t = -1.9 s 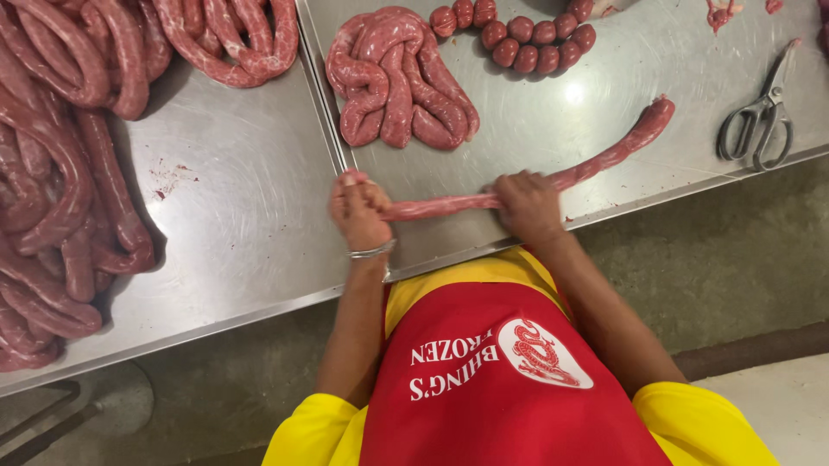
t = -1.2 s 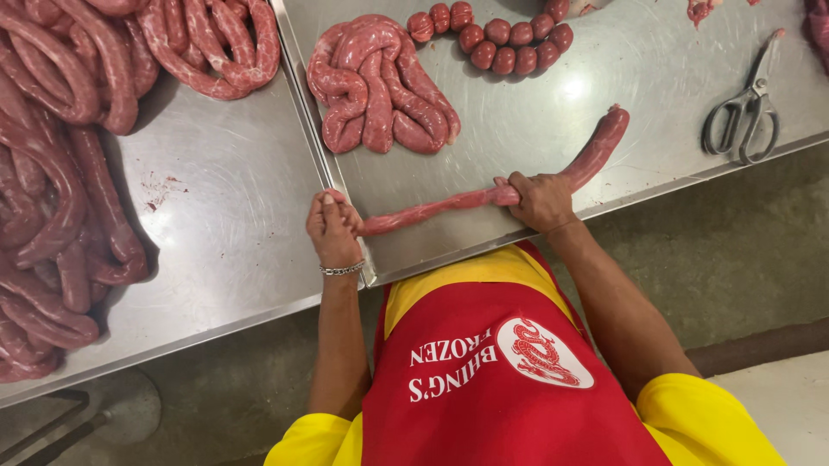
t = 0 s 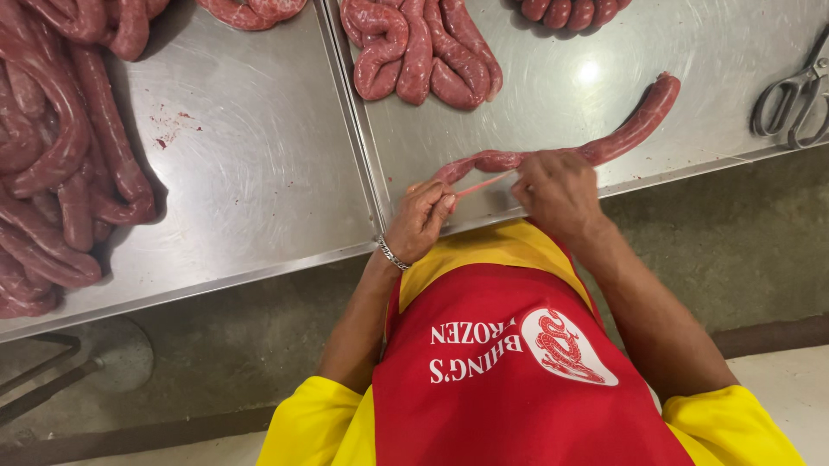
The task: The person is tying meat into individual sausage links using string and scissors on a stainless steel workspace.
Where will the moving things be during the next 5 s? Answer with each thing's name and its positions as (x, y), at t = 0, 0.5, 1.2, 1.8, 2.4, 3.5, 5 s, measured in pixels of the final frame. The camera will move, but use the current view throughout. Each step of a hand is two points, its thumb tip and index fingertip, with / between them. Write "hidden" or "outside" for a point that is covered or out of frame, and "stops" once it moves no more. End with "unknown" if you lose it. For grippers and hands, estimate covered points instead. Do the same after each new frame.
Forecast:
single length of raw sausage: (560, 159) (557, 155) (565, 167) (515, 178) (531, 186) (508, 171) (559, 182)
thin white string: hidden hidden hidden hidden hidden (702, 178) (659, 183)
left hand: (451, 198)/(449, 207) (468, 188)/(477, 193) (493, 189)/(502, 195) (414, 184)/(421, 201) (398, 182)/(417, 203) (523, 181)/(490, 169) (630, 163)/(624, 165)
right hand: (519, 184)/(526, 179) (598, 109)/(604, 113) (695, 69)/(695, 68) (587, 137)/(589, 94) (554, 168)/(557, 156) (735, 154)/(730, 172) (678, 208)/(681, 178)

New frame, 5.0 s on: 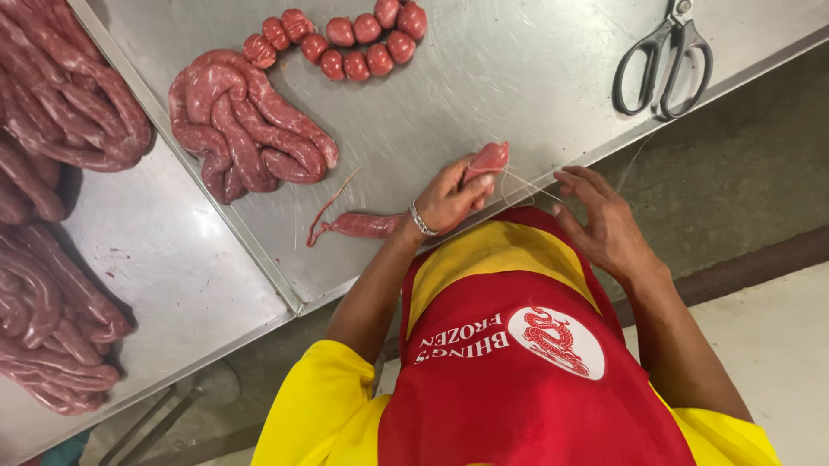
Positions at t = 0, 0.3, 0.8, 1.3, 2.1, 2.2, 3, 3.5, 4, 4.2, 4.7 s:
thin white string: (534, 188) (530, 192) (562, 201) (567, 204) (593, 196) (601, 201) (654, 243) (549, 177) (537, 192) (555, 212) (640, 191)
left hand: (491, 178)/(499, 174) (493, 197)/(501, 173) (521, 218)/(529, 225) (519, 233)/(527, 234) (500, 204)/(511, 210) (503, 201)/(514, 208) (479, 174)/(486, 179) (541, 197)/(540, 167) (520, 197)/(530, 176) (506, 185)/(515, 189) (499, 204)/(482, 148)
right hand: (559, 210)/(557, 175) (556, 209)/(540, 190) (586, 191)/(607, 196) (589, 190)/(609, 194) (646, 178)/(676, 135) (552, 227)/(550, 177) (673, 208)/(675, 224) (561, 159)/(564, 157) (545, 175)/(545, 172) (588, 248)/(596, 243) (705, 184)/(696, 180)

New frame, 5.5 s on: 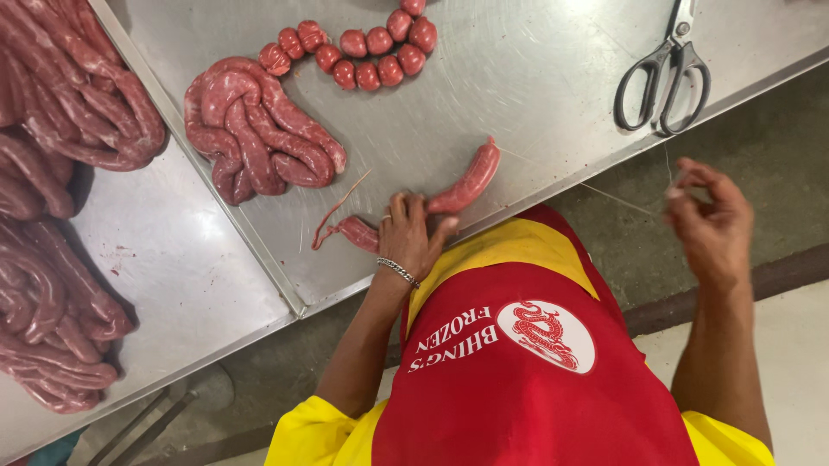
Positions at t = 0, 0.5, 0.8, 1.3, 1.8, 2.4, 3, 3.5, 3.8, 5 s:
single length of raw sausage: (434, 207) (449, 216) (447, 220) (441, 213) (424, 208) (415, 211) (426, 208) (416, 191) (411, 181) (419, 171)
thin white string: (622, 202) (531, 144) (522, 179) (543, 226) (598, 182) (444, 194) (593, 234) (506, 208) (441, 189) hidden
left hand: (453, 220)/(425, 198) (487, 172)/(487, 176) (485, 158)/(484, 182) (464, 154)/(473, 167) (452, 209)/(438, 158) (431, 177)/(439, 197) (435, 168)/(447, 181) (429, 191)/(432, 185) (428, 172)/(433, 192) (429, 176)/(439, 180)
right hand: (675, 195)/(684, 170) (557, 138)/(549, 65) (543, 205)/(530, 178) (615, 267)/(613, 267) (648, 155)/(633, 141) (462, 228)/(434, 184) (618, 266)/(621, 272) (589, 121)/(576, 76) (467, 228)/(445, 196) (450, 141)/(435, 125)

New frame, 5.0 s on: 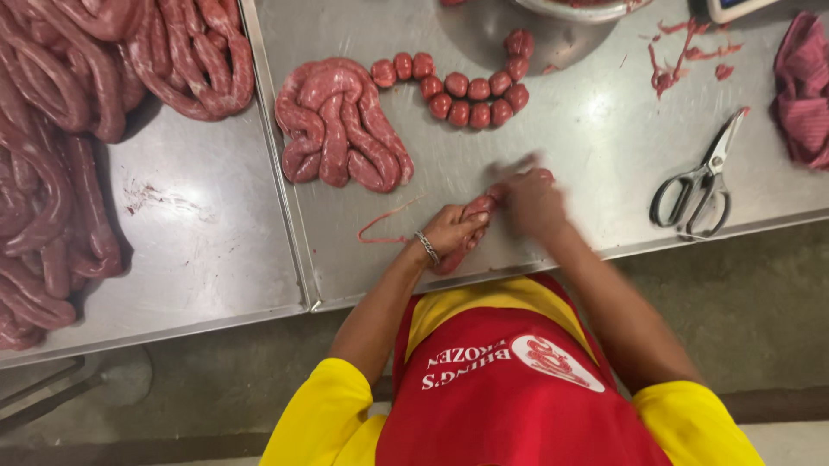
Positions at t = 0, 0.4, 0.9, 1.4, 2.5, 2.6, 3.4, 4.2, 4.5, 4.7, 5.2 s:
single length of raw sausage: (477, 211) (494, 200) (497, 196) (496, 198) (491, 193) (493, 193) (503, 189) (507, 200) (504, 199) (500, 203) (497, 191)
thin white string: hidden (573, 237) (580, 285) (612, 269) (558, 232) (560, 234) (585, 230) (632, 289) (638, 302) (618, 292) (563, 257)
left hand: (487, 217)/(490, 224) (498, 198)/(495, 226) (501, 200)/(500, 221) (498, 203)/(495, 224) (502, 190)/(495, 217) (503, 190)/(495, 217) (511, 191)/(505, 217) (510, 198)/(510, 222) (508, 199)/(511, 222) (502, 206)/(504, 228) (498, 191)/(503, 216)
right hand: (512, 194)/(502, 178) (629, 285)/(614, 277) (602, 297)/(599, 293) (698, 274)/(686, 276) (638, 213)/(641, 206) (637, 213)/(640, 207) (643, 205)/(649, 201) (694, 336)/(681, 343) (738, 336)/(715, 339) (670, 288)/(659, 290) (588, 270)/(591, 281)

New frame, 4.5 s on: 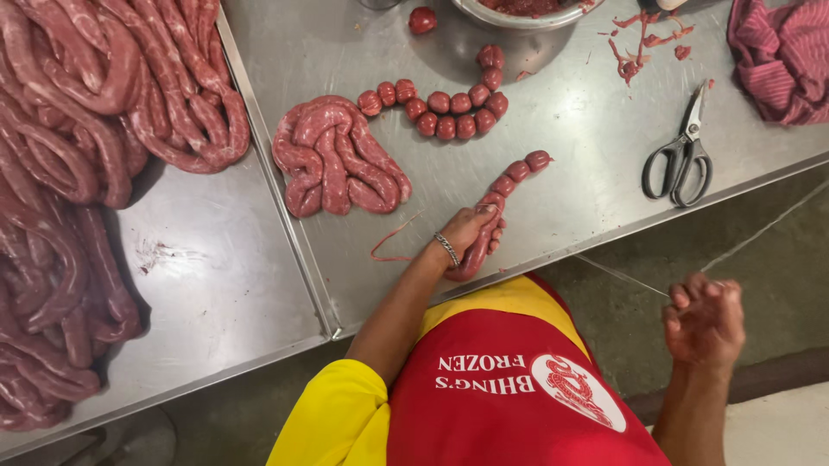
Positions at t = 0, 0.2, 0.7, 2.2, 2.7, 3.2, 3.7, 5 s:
single length of raw sausage: (490, 207) (487, 211) (482, 201) (484, 203) (462, 211) (477, 211) (480, 204) (467, 197)
thin white string: (635, 281) (614, 277) (556, 252) (619, 290) (642, 199) (656, 268) (660, 287) (537, 282)
left hand: (494, 206)/(501, 227) (489, 213)/(495, 234) (483, 201)/(492, 223) (481, 225)/(487, 216) (463, 220)/(469, 232) (475, 220)/(477, 240) (455, 205)/(475, 221) (461, 226)/(463, 237)
right hand: (732, 294)/(712, 301) (661, 264)/(651, 268) (582, 259)/(586, 271) (679, 282)/(660, 277) (485, 207)/(476, 196) (670, 276)/(657, 276) (601, 315)/(600, 329) (568, 302)/(565, 302)

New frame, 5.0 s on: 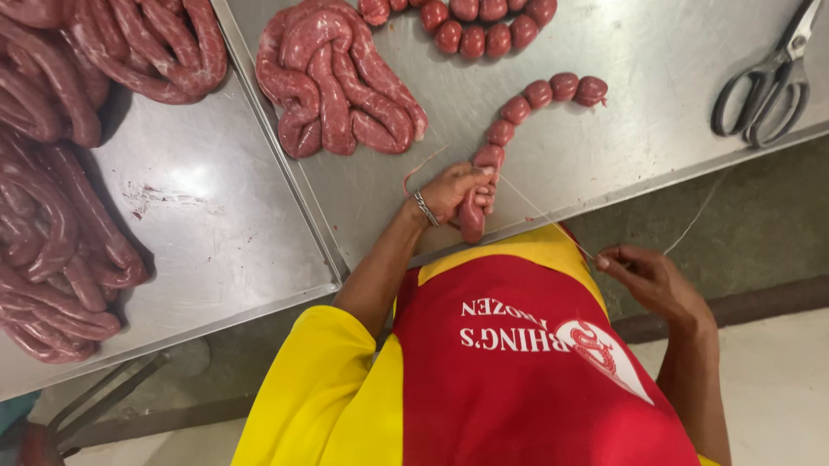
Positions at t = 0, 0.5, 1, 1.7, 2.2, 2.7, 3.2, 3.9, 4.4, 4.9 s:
single length of raw sausage: (499, 136) (500, 121) (503, 137) (487, 126) (485, 112) (484, 130) (388, 156) (464, 119) (517, 121) (508, 124)
thin white string: (570, 237) (603, 256) (628, 195) (635, 208) (640, 217) (612, 170) (543, 149) (744, 183) (612, 202) (684, 131)
left hand: (489, 172)/(491, 186) (485, 168)/(481, 177) (484, 171)/(488, 185) (477, 155)/(483, 161) (469, 157)/(476, 166) (462, 157)/(478, 167) (386, 178)/(400, 181) (458, 154)/(465, 172) (495, 158)/(502, 174) (486, 161)/(497, 170)
right hand: (604, 264)/(599, 260) (667, 294)/(643, 297) (703, 157)/(709, 125) (690, 240)/(675, 209) (664, 235)/(662, 250) (655, 128)/(680, 86) (363, 159)/(296, 84) outside (658, 227)/(700, 174) (525, 177)/(507, 119)

